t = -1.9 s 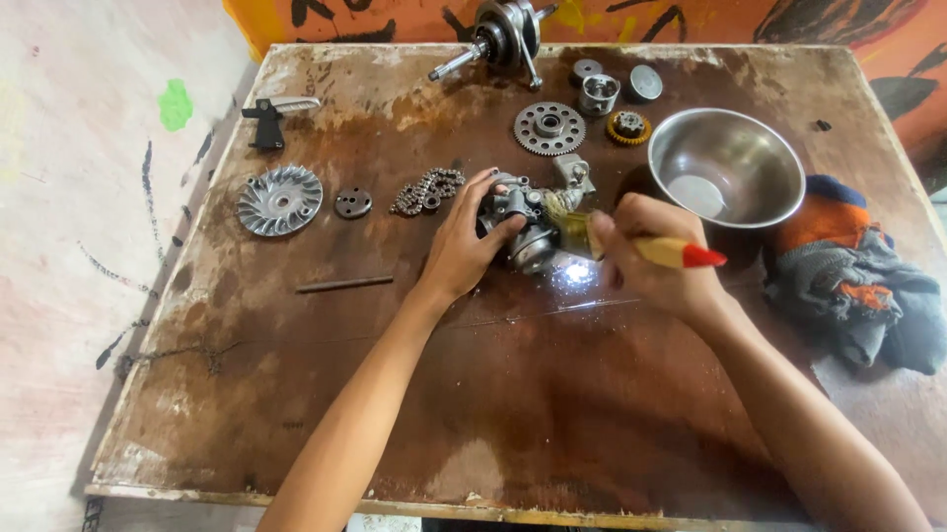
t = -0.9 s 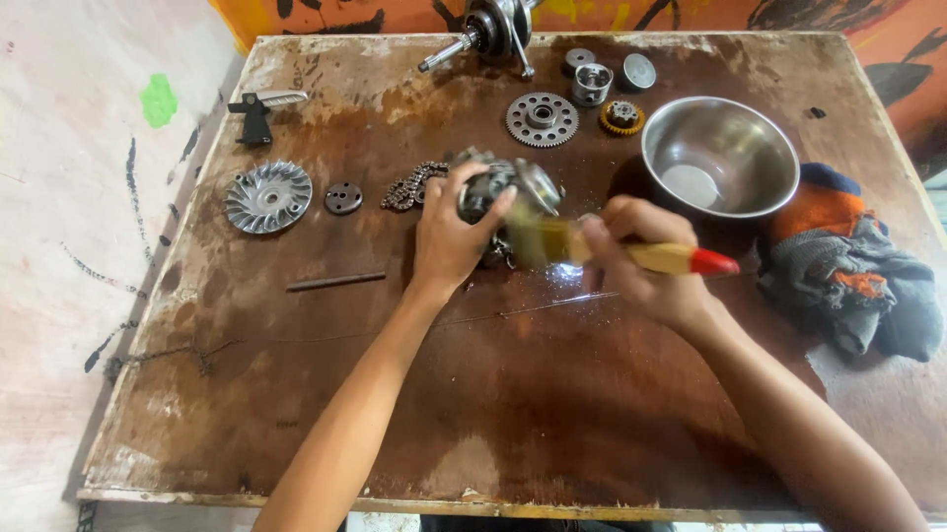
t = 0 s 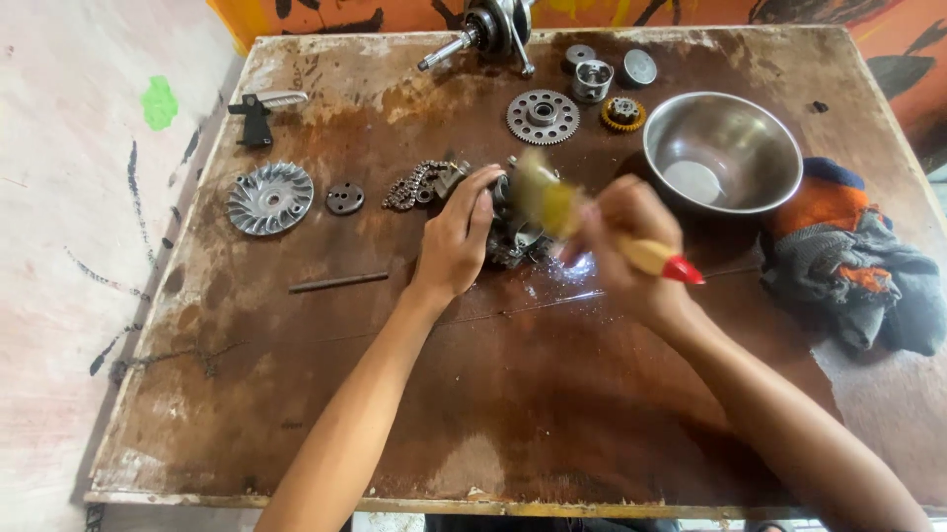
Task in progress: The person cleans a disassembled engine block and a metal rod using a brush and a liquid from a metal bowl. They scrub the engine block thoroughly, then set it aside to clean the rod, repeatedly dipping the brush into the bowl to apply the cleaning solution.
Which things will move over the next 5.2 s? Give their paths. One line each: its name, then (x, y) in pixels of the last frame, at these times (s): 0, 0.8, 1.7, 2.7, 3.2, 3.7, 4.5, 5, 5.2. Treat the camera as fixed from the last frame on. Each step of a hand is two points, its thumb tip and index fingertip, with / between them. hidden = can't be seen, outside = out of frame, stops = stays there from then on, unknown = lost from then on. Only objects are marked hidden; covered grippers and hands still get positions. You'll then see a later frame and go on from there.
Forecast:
wooden paintbrush with red tip: (604, 233) (590, 256) (593, 275) (634, 265) (615, 283) (615, 280) (616, 279) (601, 292) (590, 293)
left hand: (486, 196)/(496, 170) (486, 198)/(493, 173) (487, 197)/(493, 172) (509, 212)/(488, 166) (510, 213)/(488, 166) (511, 213)/(488, 167) (509, 213)/(489, 167) (505, 213)/(487, 169) (501, 213)/(489, 166)
right hand: (590, 215)/(600, 224) (559, 239)/(586, 253) (583, 262)/(595, 275) (624, 244)/(644, 254) (597, 268)/(615, 272) (599, 262)/(619, 263) (604, 255)/(618, 260) (589, 278)/(605, 282) (580, 279)/(600, 286)

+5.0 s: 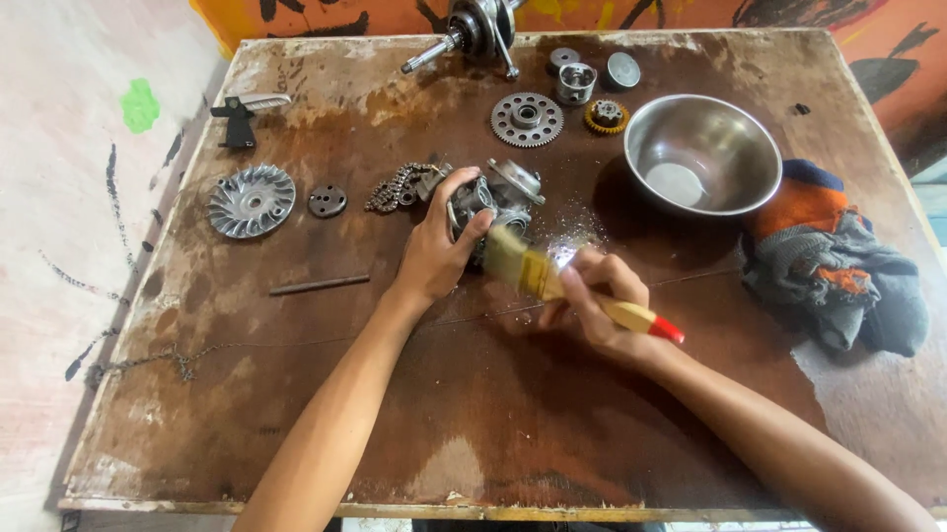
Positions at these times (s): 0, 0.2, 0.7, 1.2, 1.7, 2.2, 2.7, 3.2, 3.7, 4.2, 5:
wooden paintbrush with red tip: (580, 291) (570, 293) (579, 283) (579, 295) (575, 296) (582, 287) (574, 283) (565, 281) (573, 250) (578, 243) (599, 251)
left hand: (484, 215)/(468, 171) (479, 215)/(469, 168) (477, 210)/(467, 170) (474, 211)/(470, 171) (476, 210)/(468, 168) (477, 211)/(470, 167) (473, 210)/(467, 169) (463, 202)/(468, 171) (468, 207)/(468, 170) (469, 207)/(468, 171) (490, 219)/(467, 171)
right hand: (568, 277)/(585, 282) (559, 279)/(579, 285) (566, 271)/(584, 276) (564, 283)/(580, 288) (561, 278)/(576, 286) (567, 273)/(584, 282) (568, 267)/(582, 273) (550, 266)/(566, 271) (548, 239)/(571, 244) (569, 224)/(585, 232) (589, 235)/(610, 244)

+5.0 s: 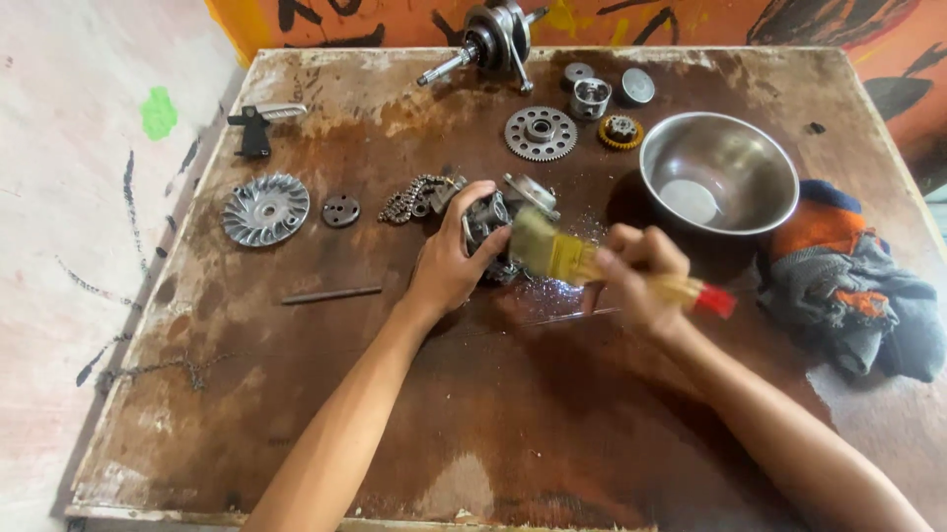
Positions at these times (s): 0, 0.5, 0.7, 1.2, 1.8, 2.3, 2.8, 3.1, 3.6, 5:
wooden paintbrush with red tip: (614, 270) (619, 275) (614, 289) (614, 287) (617, 276) (620, 268) (621, 269) (613, 263) (782, 156) (570, 240)
left hand: (506, 234)/(484, 186) (508, 235)/(488, 186) (507, 233)/(487, 186) (504, 231)/(486, 187) (505, 233)/(485, 185) (505, 233)/(485, 186) (508, 235)/(487, 189) (503, 232)/(485, 188) (507, 229)/(488, 183) (482, 231)/(484, 190)
right hand: (604, 253)/(626, 264) (616, 250)/(627, 268) (602, 262)/(620, 285) (601, 267)/(622, 289) (607, 254)/(623, 282) (613, 241)/(622, 265) (613, 244)/(620, 262) (603, 244)/(609, 269) (764, 144)/(780, 149) (557, 200)/(583, 223)

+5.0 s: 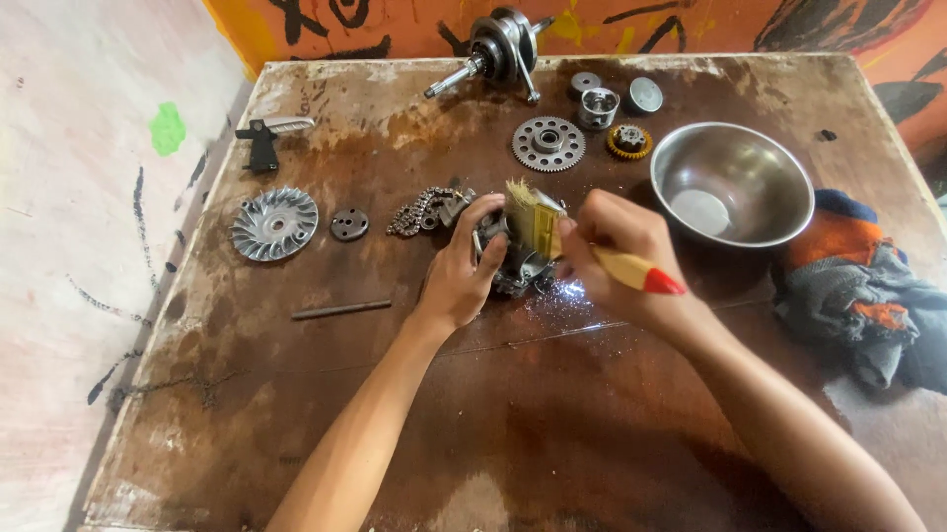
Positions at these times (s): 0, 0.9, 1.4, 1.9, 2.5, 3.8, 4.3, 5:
wooden paintbrush with red tip: (586, 253) (604, 249) (603, 250) (594, 262) (621, 239) (634, 266) (650, 250) (653, 243)
right hand: (573, 213)/(599, 235) (579, 220)/(602, 239) (570, 229)/(603, 256) (567, 238)/(606, 264) (588, 236)/(611, 254) (617, 235)/(639, 270) (638, 216)/(652, 262) (619, 225)/(645, 263)

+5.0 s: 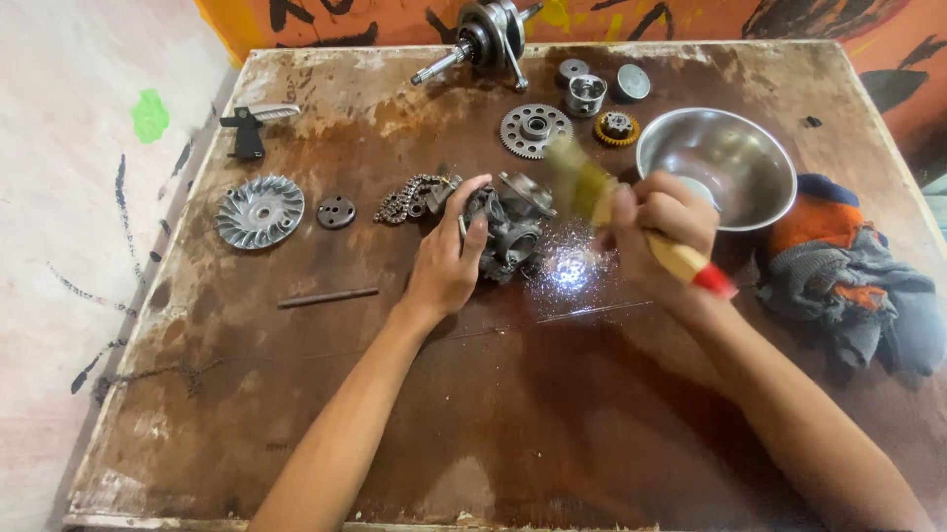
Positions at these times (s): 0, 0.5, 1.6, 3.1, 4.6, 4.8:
grey metal engine block (carburetor): (499, 225) (491, 226) (488, 219) (487, 218) (499, 240) (501, 246)
wooden paintbrush with red tip: (636, 226) (647, 234) (643, 216) (606, 269) (593, 299) (599, 285)
left hand: (476, 218)/(480, 179) (455, 209)/(467, 167) (445, 205)/(463, 185) (480, 219)/(463, 187) (505, 267)/(486, 186) (502, 316)/(487, 191)
right hand: (602, 209)/(630, 247) (611, 221)/(640, 251) (618, 195)/(646, 224) (581, 241)/(613, 267) (578, 266)/(605, 289) (578, 252)/(612, 283)

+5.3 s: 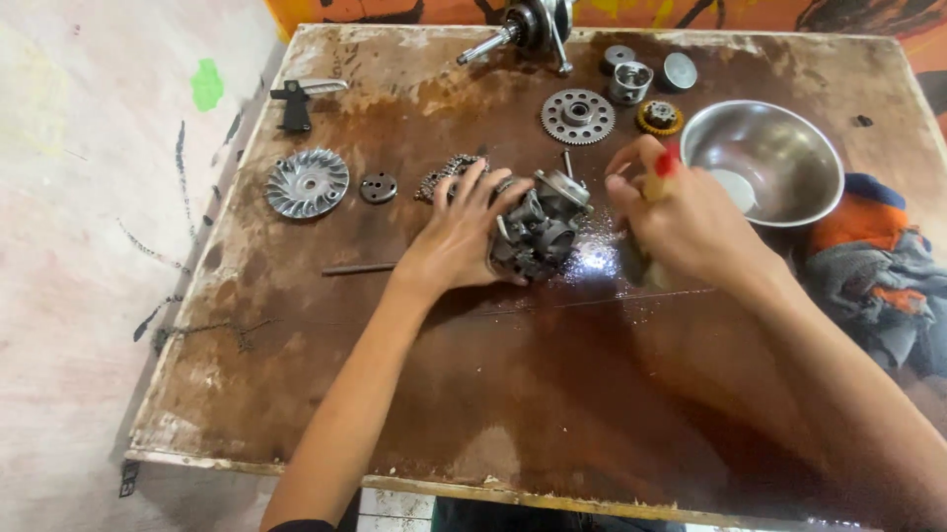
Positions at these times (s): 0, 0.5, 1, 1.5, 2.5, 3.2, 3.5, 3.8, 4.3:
grey metal engine block (carburetor): (536, 225) (511, 216) (386, 31) (358, 41) outside stops
wooden paintbrush with red tip: (648, 217) (604, 214) (481, 16) (423, 27) outside (899, 74) (828, 94) (808, 124) (682, 249)
long thin metal rod: (370, 267) (370, 267) (370, 267) (370, 267) (370, 267) (437, 205) (543, 178) (556, 175) (581, 176)
left hand: (525, 291)/(524, 178) (511, 268)/(515, 175) (400, 123)/outside (371, 117)/(338, 6) (383, 91)/(370, 70) (441, 208)/(419, 210) (546, 174)/(559, 189) (558, 191)/(576, 185) (578, 209)/(599, 202)
right hand: (606, 179)/(616, 168) (535, 177)/(558, 187) outside (368, 1)/(398, 16) outside (880, 58)/(918, 62) (807, 75)/(812, 105) (807, 103)/(796, 108) (679, 243)/(688, 243)

